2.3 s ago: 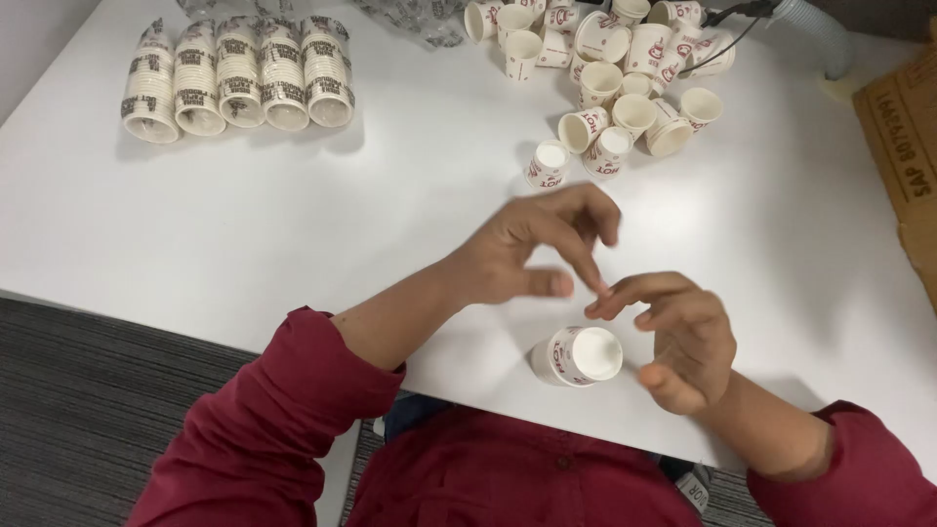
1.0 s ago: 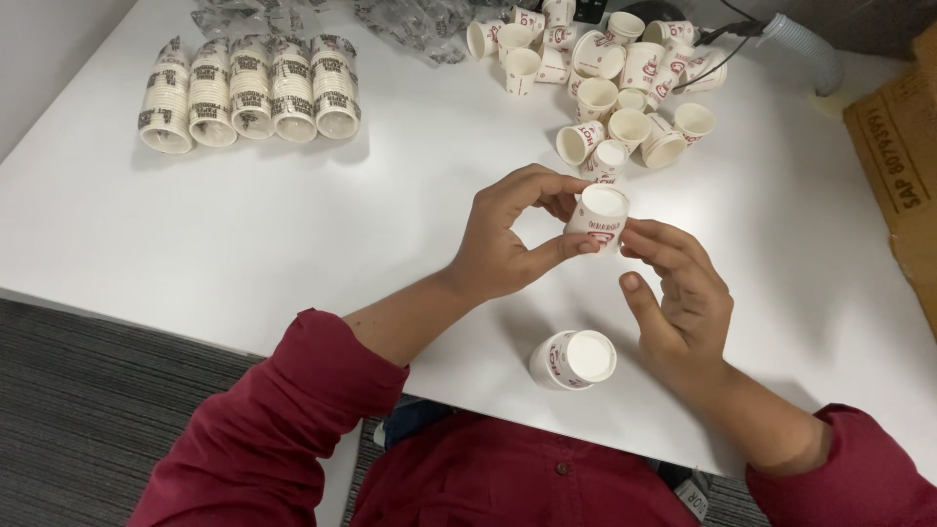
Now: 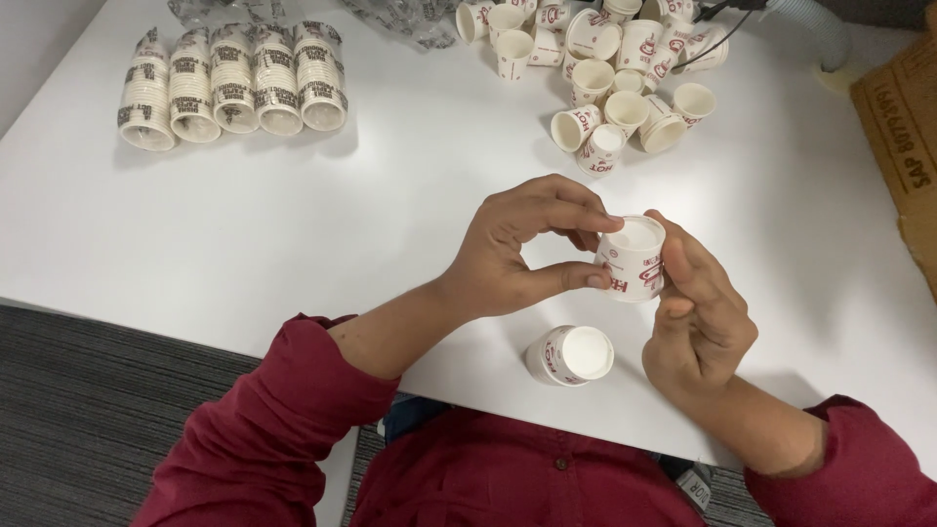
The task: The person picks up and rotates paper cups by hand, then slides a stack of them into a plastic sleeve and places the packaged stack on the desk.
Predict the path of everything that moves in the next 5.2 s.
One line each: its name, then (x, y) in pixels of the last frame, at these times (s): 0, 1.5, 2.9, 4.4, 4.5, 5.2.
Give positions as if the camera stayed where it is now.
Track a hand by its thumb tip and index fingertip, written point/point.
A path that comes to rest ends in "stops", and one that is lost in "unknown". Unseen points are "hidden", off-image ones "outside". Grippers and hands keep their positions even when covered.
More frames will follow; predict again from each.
white paper cup with red print: (631, 259) (576, 356) stops
white paper cup with red print: (602, 148) (602, 148) (602, 148) (610, 176) (620, 179) (619, 278)
white paper cup with red print: (574, 127) (574, 127) (574, 127) (548, 134) (554, 132) (550, 138)
left hand: (604, 291)/(617, 230) (543, 359)/(569, 337) (551, 194)/(544, 107) (544, 169)/(526, 144) (543, 160)/(535, 131) (584, 296)/(609, 246)
right hand: (664, 301)/(671, 246) (590, 376)/(597, 346) (616, 200)/(648, 157) (613, 186)/(635, 160) (626, 189)/(640, 163) (629, 302)/(670, 250)

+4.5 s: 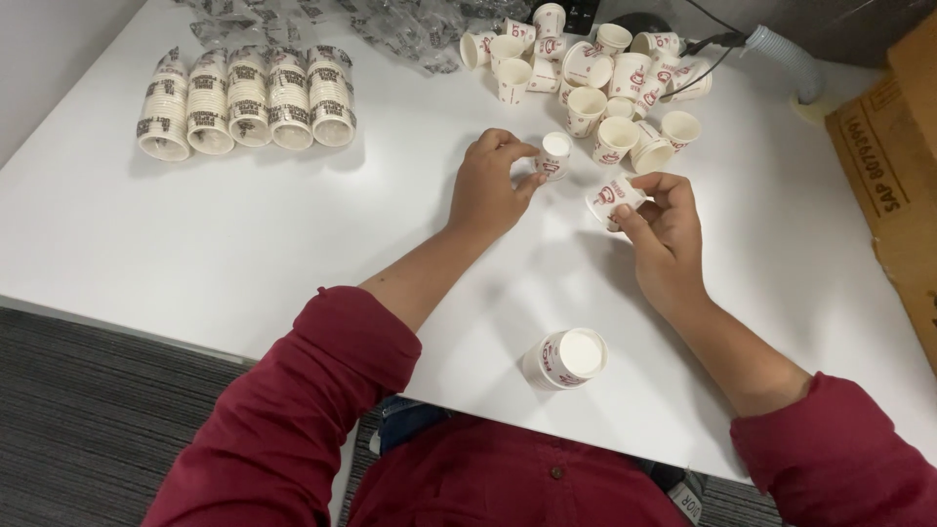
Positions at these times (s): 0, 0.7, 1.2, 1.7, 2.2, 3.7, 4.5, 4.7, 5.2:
white paper cup with red print: (615, 199) (616, 290) (629, 266) (609, 304) (595, 358) (573, 364) (579, 357) stops
white paper cup with red print: (552, 155) (550, 160) (550, 160) (550, 160) (550, 160) (550, 160) (550, 160) (557, 166) (568, 202)
left hand: (542, 181)/(534, 154) (582, 307)/(605, 260) (596, 303)/(624, 245) (575, 327)/(604, 279) (550, 370)/(586, 336) (520, 384)/(598, 323) (539, 207)/(513, 135) (554, 225)/(544, 156) (570, 209)/(561, 182)
right hand: (620, 209)/(633, 185) (624, 314)/(662, 265) (615, 294)/(687, 269) (631, 330)/(654, 285) (608, 389)/(625, 345) (557, 392)/(593, 323) (569, 229)/(589, 174) (563, 237)/(575, 164) (584, 227)/(595, 189)

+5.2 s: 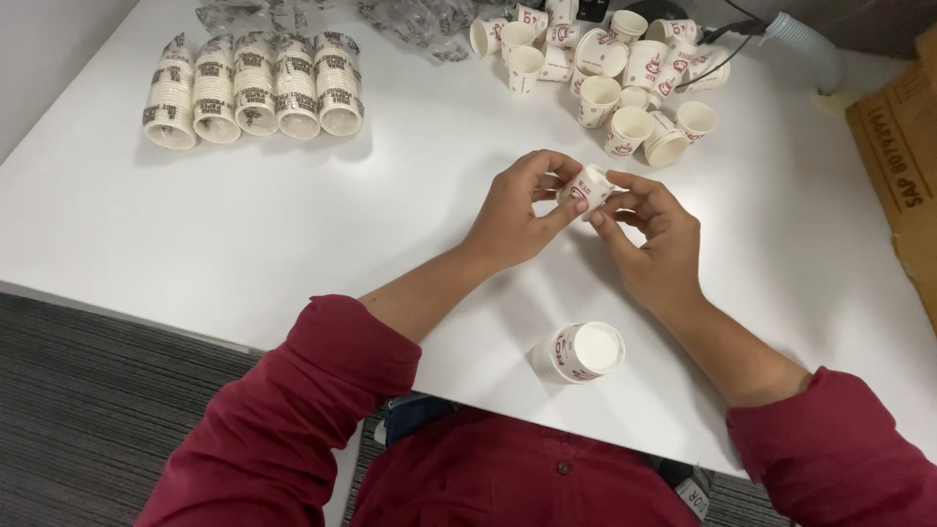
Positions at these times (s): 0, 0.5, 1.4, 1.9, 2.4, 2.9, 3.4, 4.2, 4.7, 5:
white paper cup with red print: (587, 190) (614, 211) (628, 341) (607, 344) (590, 346) (589, 348) (591, 347) (583, 336) stops
white paper cup with red print: (628, 132) (628, 132) (628, 132) (628, 132) (628, 132) (628, 132) (628, 132) (628, 132) (624, 134) (590, 182)
left hand: (582, 199)/(574, 171) (588, 205)/(605, 180) (597, 333)/(601, 327) (586, 350)/(594, 332) (572, 346)/(563, 335) (578, 338)/(579, 322) (580, 336)/(586, 322) (585, 189)/(576, 195) (584, 187)/(575, 151) (596, 208)/(590, 131)
right hand: (596, 217)/(609, 178) (622, 231)/(644, 184) (658, 338)/(643, 316) (638, 341)/(620, 331) (622, 333)/(600, 343) (593, 362)/(603, 338) (582, 361)/(603, 347) (619, 249)/(634, 198) (605, 198)/(612, 165) (606, 211)/(603, 186)

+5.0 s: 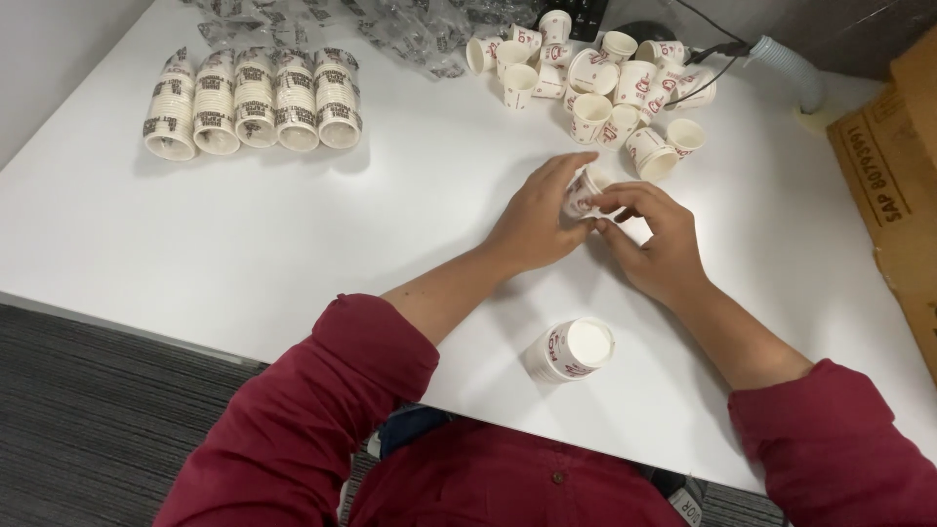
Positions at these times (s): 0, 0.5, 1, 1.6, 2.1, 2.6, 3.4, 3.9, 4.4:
white paper cup with red print: (583, 347) (583, 347) (583, 347) (583, 347) (583, 347) (586, 358) (593, 364) (593, 364) hidden
white paper cup with red print: (593, 187) (597, 196) (623, 207) (629, 198) (621, 230) (622, 233) (638, 246) (630, 288) (621, 354)
white paper cup with red print: (584, 195) (585, 201) (551, 185) (556, 196) stops
left hand: (590, 220)/(583, 146) (597, 220)/(589, 171) (547, 208)/(550, 158) (555, 222)/(554, 150) (566, 220)/(561, 233) (524, 386)/(590, 370) (620, 297)/(625, 235) (593, 314)/(631, 241) (573, 383)/(618, 328)
right hand: (599, 223)/(597, 198) (614, 211)/(623, 188) (648, 195)/(640, 194) (608, 210)/(632, 185) (645, 220)/(621, 197) (651, 222)/(623, 198) (628, 255)/(667, 228) (673, 316)/(675, 259) (642, 367)/(659, 325)

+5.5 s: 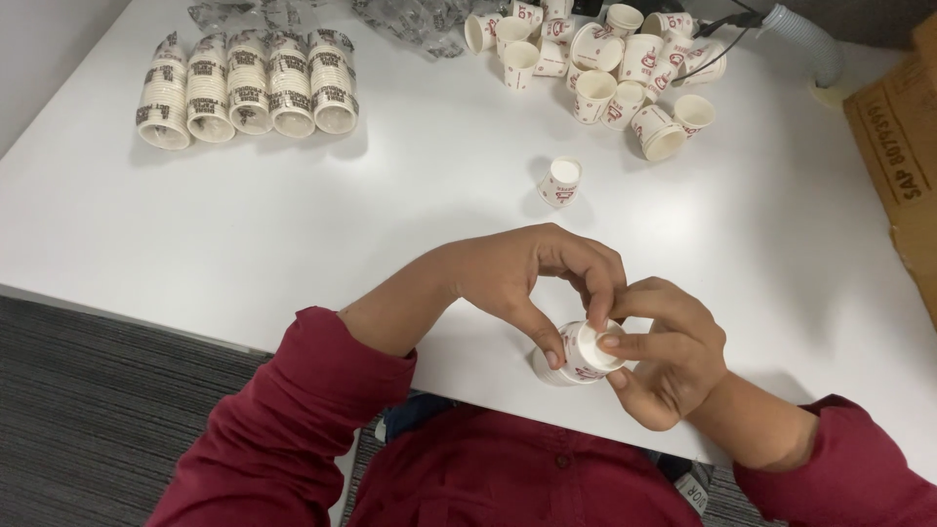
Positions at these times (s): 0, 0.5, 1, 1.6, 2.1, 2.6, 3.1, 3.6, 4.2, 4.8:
white paper cup with red print: (561, 181) (561, 181) (562, 185) (611, 182) (647, 239) (645, 340) (607, 360) (592, 357) (600, 343) (602, 345)
left hand: (553, 372)/(583, 334) (540, 359)/(634, 298) (569, 217)/(556, 142) (576, 189)/(579, 165) (599, 237)/(615, 219) (605, 338)/(633, 283) (583, 349)/(617, 328) (576, 343)/(596, 324) (545, 369)/(635, 237) (558, 401)/(664, 271)
right hand: (611, 359)/(615, 338) (651, 376)/(673, 297) (582, 252)/(586, 190) (618, 255)/(643, 178) (671, 265)/(672, 203) (648, 366)/(680, 300) (604, 379)/(624, 329) (594, 377)/(623, 328) (600, 384)/(637, 319) (604, 375)/(632, 317)

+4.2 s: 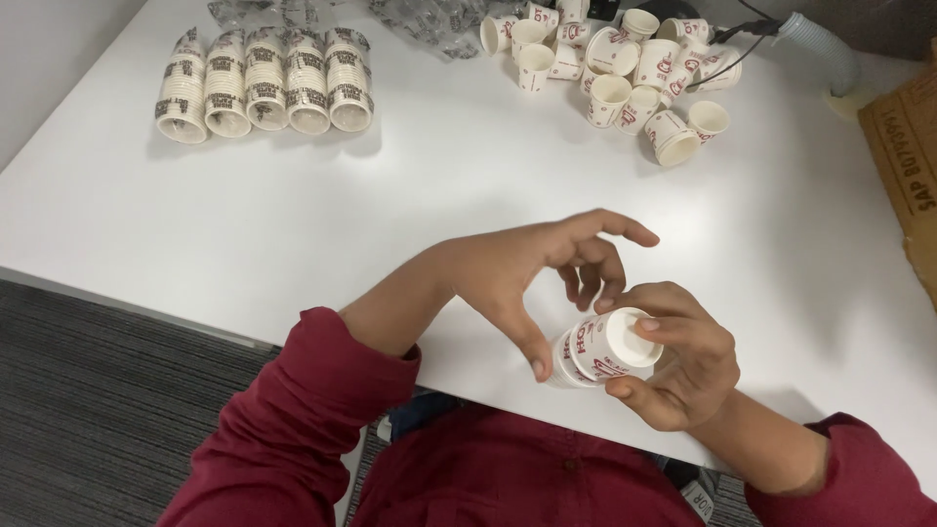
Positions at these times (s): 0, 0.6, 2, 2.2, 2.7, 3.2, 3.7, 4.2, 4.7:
stack of paper cups: (577, 362) (587, 359) (583, 357) (591, 355) (600, 343) stops
clear printed plastic sleeve: hidden hidden hidden hidden (456, 14) (456, 14) (477, 1) (627, 139) (705, 420)
left hand: (555, 371)/(649, 241) (567, 403)/(677, 276) (566, 373)/(613, 326) (555, 377)/(616, 273) (529, 362)/(626, 265) (494, 78)/(482, 38) (507, 81)/(487, 32) (527, 193)/(533, 189) (503, 383)/(515, 288)
right hand: (609, 387)/(649, 323) (613, 378)/(644, 320) (589, 376)/(644, 294) (581, 386)/(636, 304) (561, 394)/(557, 312) (612, 211)/(596, 170) (518, 140)/(531, 65) (623, 189)/(628, 140) (785, 437)/(839, 389)

